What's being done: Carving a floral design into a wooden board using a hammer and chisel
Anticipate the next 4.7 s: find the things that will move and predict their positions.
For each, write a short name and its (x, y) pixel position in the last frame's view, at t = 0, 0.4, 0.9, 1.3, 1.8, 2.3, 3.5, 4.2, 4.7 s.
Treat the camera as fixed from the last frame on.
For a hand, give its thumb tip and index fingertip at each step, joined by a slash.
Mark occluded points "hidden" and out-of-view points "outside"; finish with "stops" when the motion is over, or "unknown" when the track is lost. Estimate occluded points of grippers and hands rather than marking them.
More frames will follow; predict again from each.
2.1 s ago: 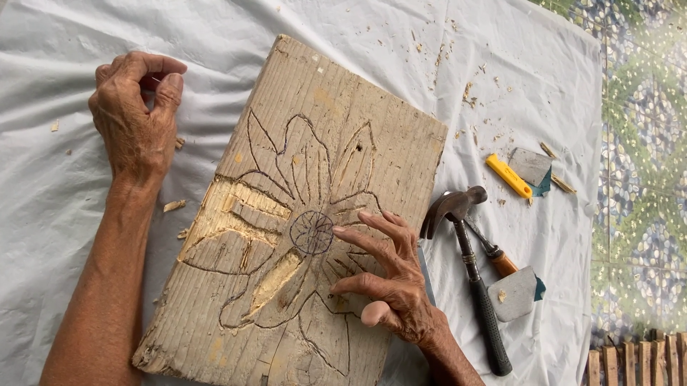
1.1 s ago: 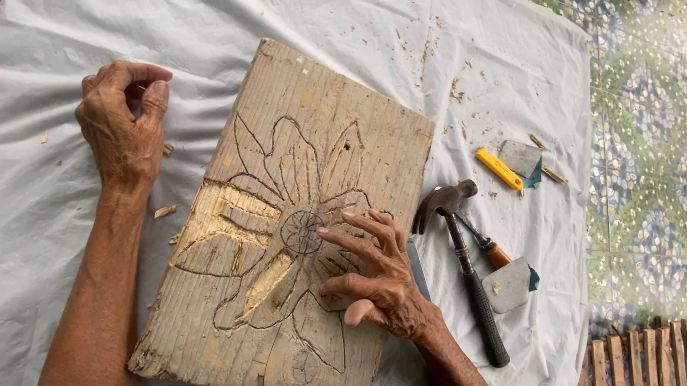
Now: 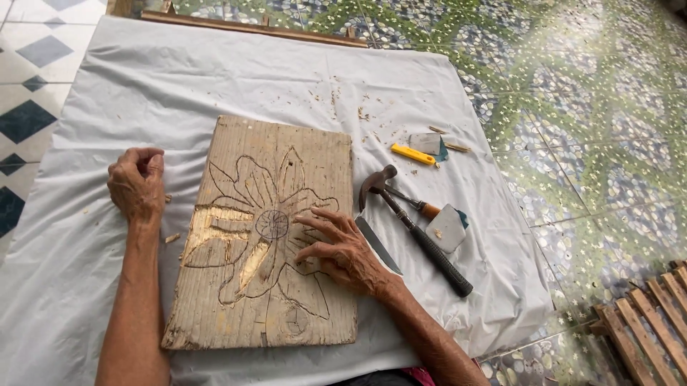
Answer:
right hand: (324, 255)/(296, 260) (320, 253)/(300, 261) (318, 253)/(300, 261) (333, 243)/(310, 244) (344, 236)/(323, 231) (345, 242)/(320, 238) (340, 243)/(316, 243) stops

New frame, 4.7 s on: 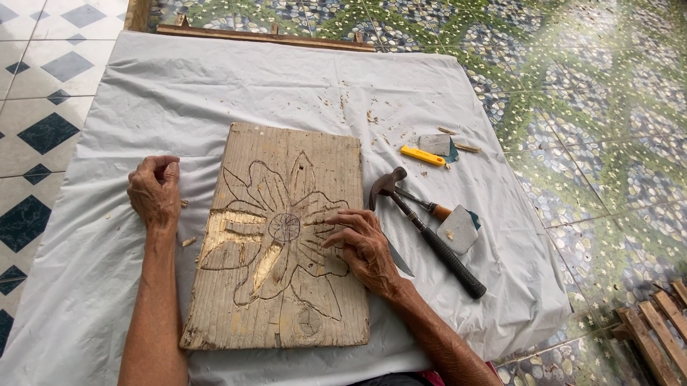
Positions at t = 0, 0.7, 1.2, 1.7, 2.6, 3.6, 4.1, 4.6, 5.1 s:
wooden board with carved flower: (284, 232) (284, 232) (284, 232) (284, 233) (245, 220) (234, 245) (226, 249) (233, 236) (233, 236)
left hand: (174, 164)/(172, 163) (175, 164)/(174, 162) (174, 165)/(173, 163) (215, 172)/(214, 167) (155, 185)/(137, 165) (196, 365)/(217, 340) (208, 348)/(216, 332) (257, 308)/(235, 251) (259, 326)/(246, 257)
right hand: (345, 244)/(324, 246) (343, 244)/(324, 247) (346, 238)/(327, 240) (373, 250)/(368, 223) (363, 250)/(355, 232) (251, 149)/(245, 147) (337, 191)/(327, 185) (432, 246)/(425, 233) (398, 242)/(402, 237)

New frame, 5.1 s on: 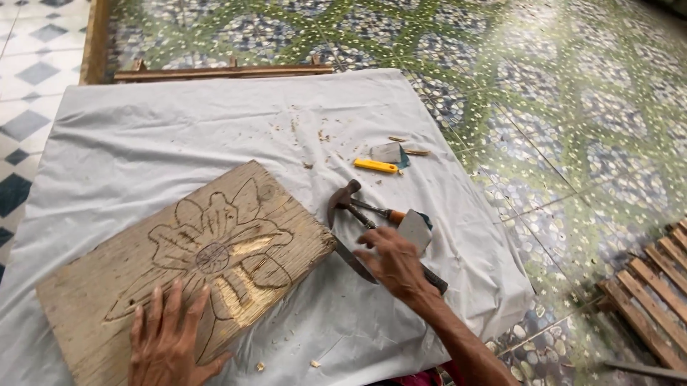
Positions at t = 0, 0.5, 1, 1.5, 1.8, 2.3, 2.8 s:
chisel with orange wooden handle: (389, 214) (389, 214) (389, 214) (389, 214) (389, 214) (388, 214) (408, 207)
gray and teal sandpaper piece: (414, 231) (414, 231) (414, 231) (414, 231) (414, 230) (423, 190) hidden
left hand: (230, 358)/(205, 290) (235, 351)/(213, 295) (221, 341)/(214, 301) (222, 348)/(219, 311) (216, 331)/(213, 307) (213, 328)/(213, 303) (234, 328)/(239, 305)
right hand: (357, 252)/(360, 246) (345, 252)/(357, 245) (342, 258)/(348, 255) (392, 218)/(396, 212) (421, 220)/(423, 214) (404, 230)/(408, 213) (438, 217)/(442, 201)

